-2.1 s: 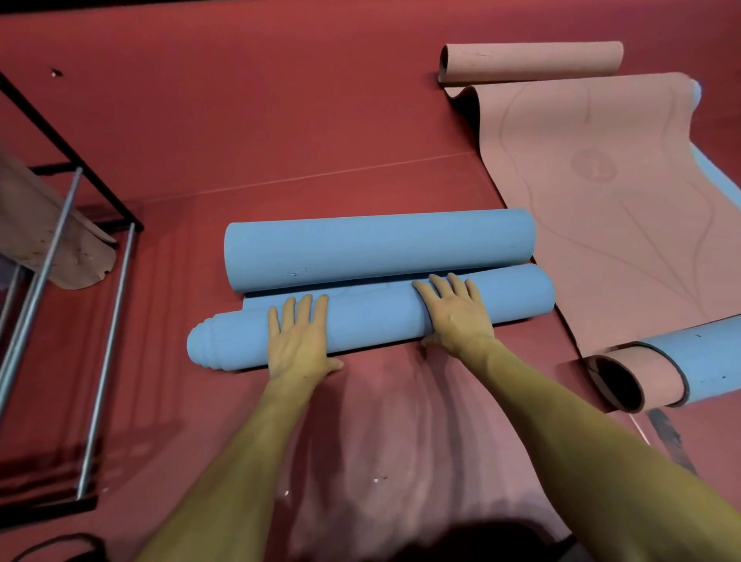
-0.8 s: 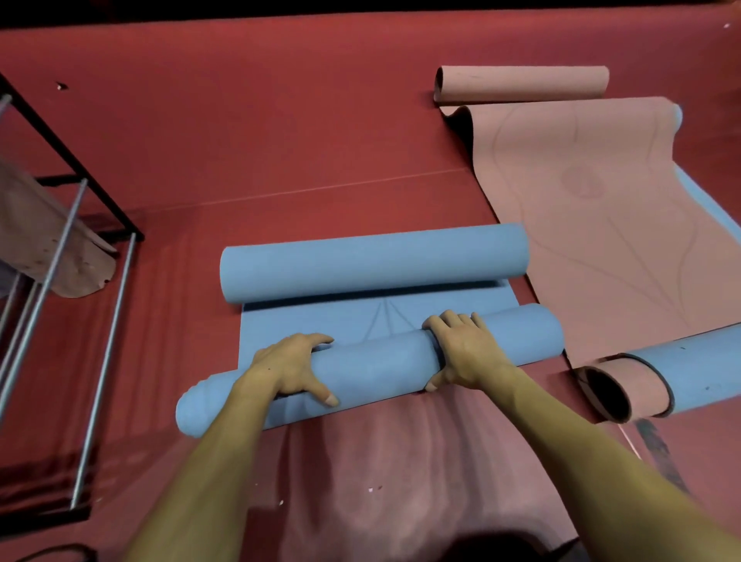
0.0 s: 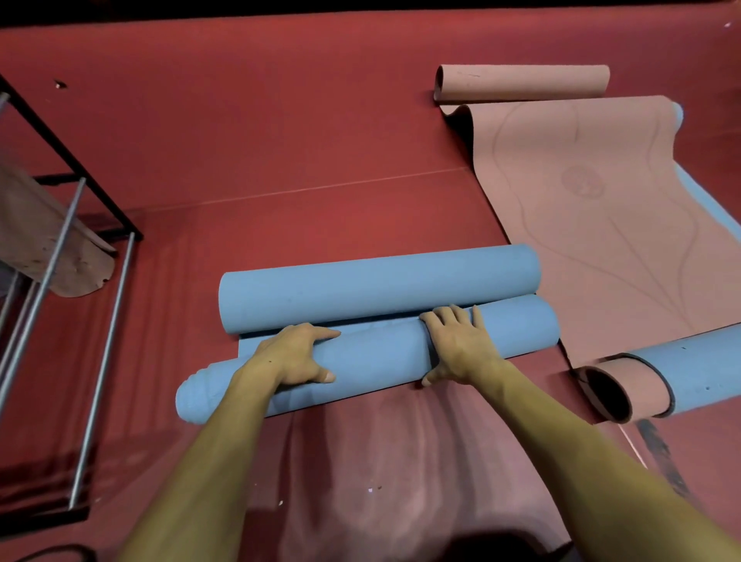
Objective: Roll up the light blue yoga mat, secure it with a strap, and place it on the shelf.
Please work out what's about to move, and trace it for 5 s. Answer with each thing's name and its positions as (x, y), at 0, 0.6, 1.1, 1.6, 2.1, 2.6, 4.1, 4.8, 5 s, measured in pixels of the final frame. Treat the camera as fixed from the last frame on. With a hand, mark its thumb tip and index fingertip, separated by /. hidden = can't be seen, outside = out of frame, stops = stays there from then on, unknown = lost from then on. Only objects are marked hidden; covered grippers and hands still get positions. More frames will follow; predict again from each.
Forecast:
left hand: (336, 380)/(339, 330) (353, 383)/(337, 324) (341, 409)/(331, 360) (349, 407)/(340, 356) (362, 402)/(344, 342) (360, 381)/(351, 321) (360, 368)/(352, 307) (367, 393)/(360, 326) (367, 392)/(355, 314)
right hand: (418, 388)/(424, 319) (413, 379)/(422, 308) (415, 384)/(422, 336) (418, 400)/(416, 308) (417, 386)/(412, 322) (413, 376)/(411, 313) (409, 373)/(417, 306) (414, 382)/(412, 306) (412, 381)/(409, 308)

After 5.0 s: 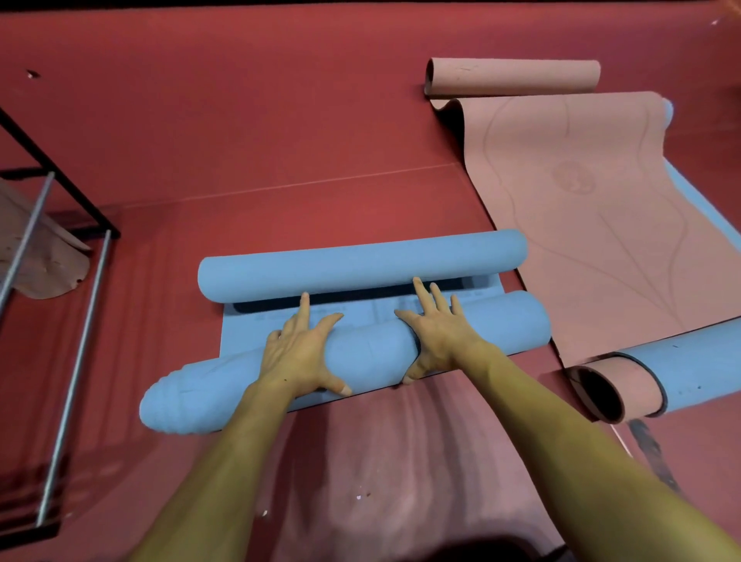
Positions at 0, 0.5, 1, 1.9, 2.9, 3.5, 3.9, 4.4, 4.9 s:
light blue yoga mat: (361, 336) (357, 328) (356, 325) (352, 342) (348, 331) (349, 334) (346, 344) (346, 332) (344, 360)
left hand: (354, 396)/(342, 315) (361, 390)/(341, 313) (356, 378)/(331, 321) (340, 396)/(332, 344) (358, 361)/(325, 332) (343, 379)/(322, 334) (338, 385)/(328, 315) (327, 348)/(325, 301) (337, 403)/(333, 350)
right hand: (402, 384)/(399, 308) (400, 365)/(393, 292) (398, 370)/(392, 288) (400, 376)/(395, 313) (389, 332)/(400, 294) (388, 366)/(392, 300) (382, 370)/(390, 306) (380, 363)/(392, 286) (387, 371)/(392, 316)

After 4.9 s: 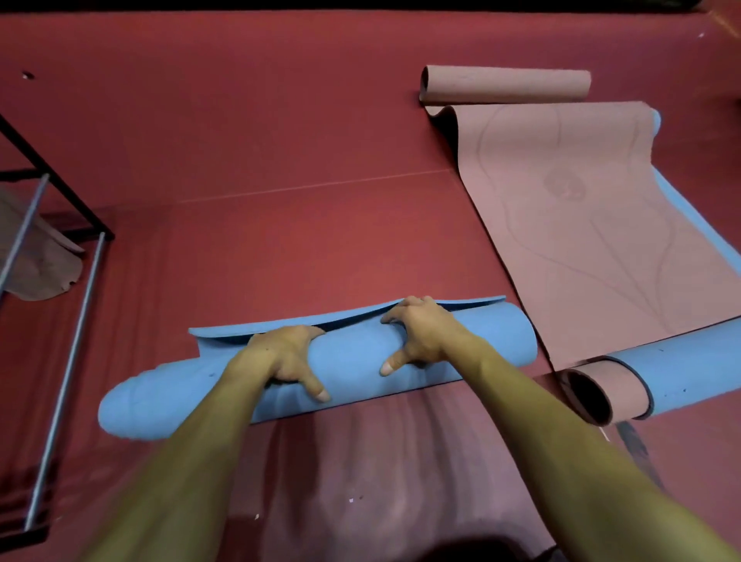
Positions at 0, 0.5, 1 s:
light blue yoga mat: (338, 363) (337, 340) (334, 333)
left hand: (330, 405)/(327, 352) (354, 382)/(344, 302) (353, 368)/(341, 300)
right hand: (380, 373)/(385, 319) (378, 310)/(387, 295) (415, 341)/(463, 338)

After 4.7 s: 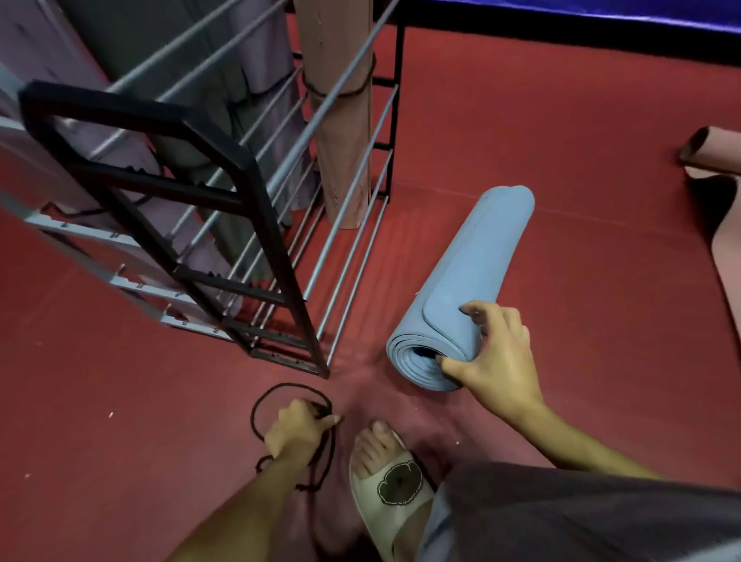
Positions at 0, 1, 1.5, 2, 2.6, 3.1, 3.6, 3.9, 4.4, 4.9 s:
light blue yoga mat: (465, 284) (526, 282) outside outside outside outside outside outside outside (651, 241)
black elastic strap: (318, 414) (383, 388) outside outside outside outside outside outside outside (659, 237)
left hand: (342, 415)/(320, 424) (394, 363)/(385, 351) outside outside outside outside outside outside outside/(705, 193) (611, 238)/(577, 247)
right hand: (444, 362)/(464, 311) (519, 341)/(535, 284) outside outside outside outside outside outside outside outside/(722, 223)

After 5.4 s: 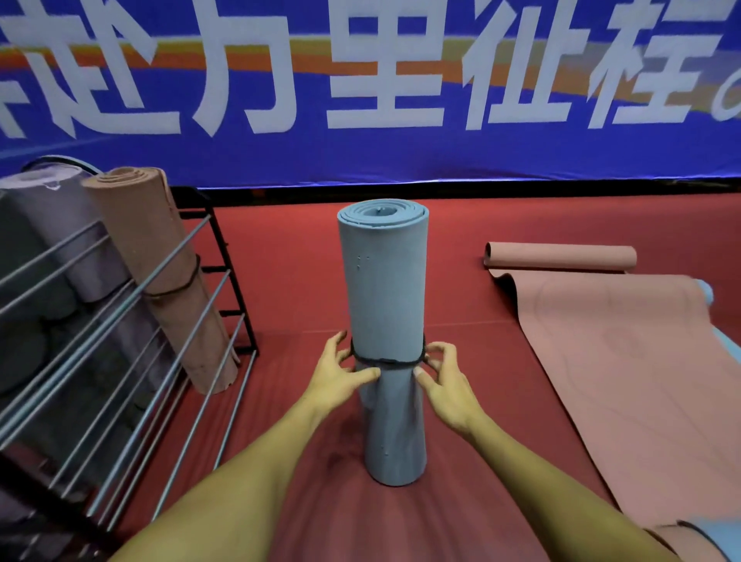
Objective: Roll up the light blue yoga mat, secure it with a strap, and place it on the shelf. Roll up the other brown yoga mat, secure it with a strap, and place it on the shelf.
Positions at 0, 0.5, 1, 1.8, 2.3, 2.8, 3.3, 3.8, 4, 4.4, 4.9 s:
light blue yoga mat: (388, 348) (371, 351) (336, 208) outside outside (72, 302) (137, 311) (134, 314) (140, 321) stops
black elastic strap: (388, 363) (369, 360) (336, 234) outside outside (42, 320) (118, 325) (109, 321) (109, 321) hidden hidden
left hand: (381, 376)/(349, 337) (385, 380)/(344, 350) (350, 261)/(296, 225) outside (8, 244)/outside (38, 270)/outside (81, 250)/(19, 187) (85, 242)/(59, 187) (98, 238)/(95, 196) (396, 278)/(400, 274) (680, 496)/(668, 491)
right hand: (419, 371)/(425, 349) (394, 420)/(406, 365) (330, 363)/(394, 282) outside/(1, 120) outside outside/(49, 201) (108, 266)/(156, 239) (163, 291)/(192, 256) (229, 281)/(251, 251) (537, 296)/(529, 272) (728, 519)/(712, 495)

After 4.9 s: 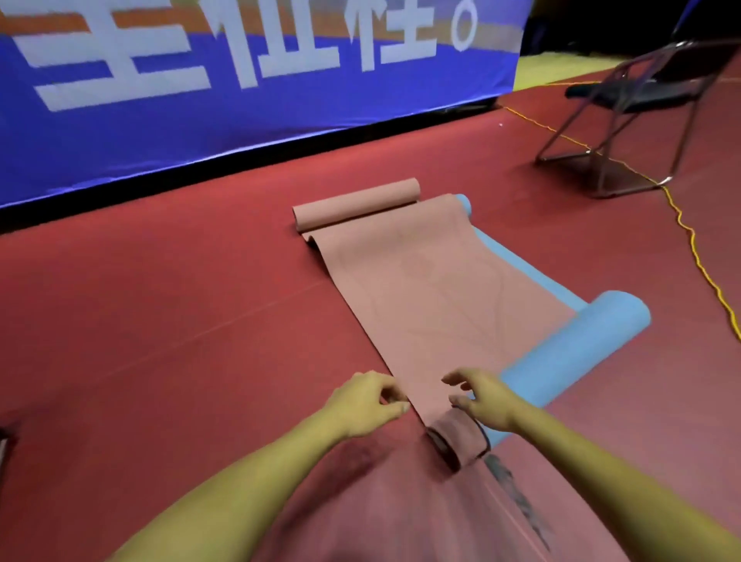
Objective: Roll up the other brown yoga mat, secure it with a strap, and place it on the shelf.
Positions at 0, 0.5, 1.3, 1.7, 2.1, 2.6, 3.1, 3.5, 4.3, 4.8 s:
brown yoga mat with line pattern: (434, 290) (430, 300) (426, 297) (418, 300) (409, 304) (402, 304) (281, 367) (288, 367) (241, 374) (235, 415)
blue yoga mat with dark edge: (550, 313) (553, 332) (552, 340) (538, 333) (447, 316) stops
left hand: (405, 409)/(401, 407) (490, 452)/(462, 420) (434, 416)/(427, 415) (370, 390)/(367, 384) (340, 400)/(339, 406) (331, 393)/(331, 389) (139, 532)/(141, 538) (175, 458)/(161, 478) (193, 491)/(188, 479) outside
right hand: (455, 401)/(448, 385) (473, 412)/(475, 400) (470, 408)/(472, 381) (466, 432)/(490, 445) (419, 435)/(410, 385) (416, 398)/(422, 368) (341, 429)/(361, 393) (363, 391)/(393, 368) (316, 348)/(332, 328) outside

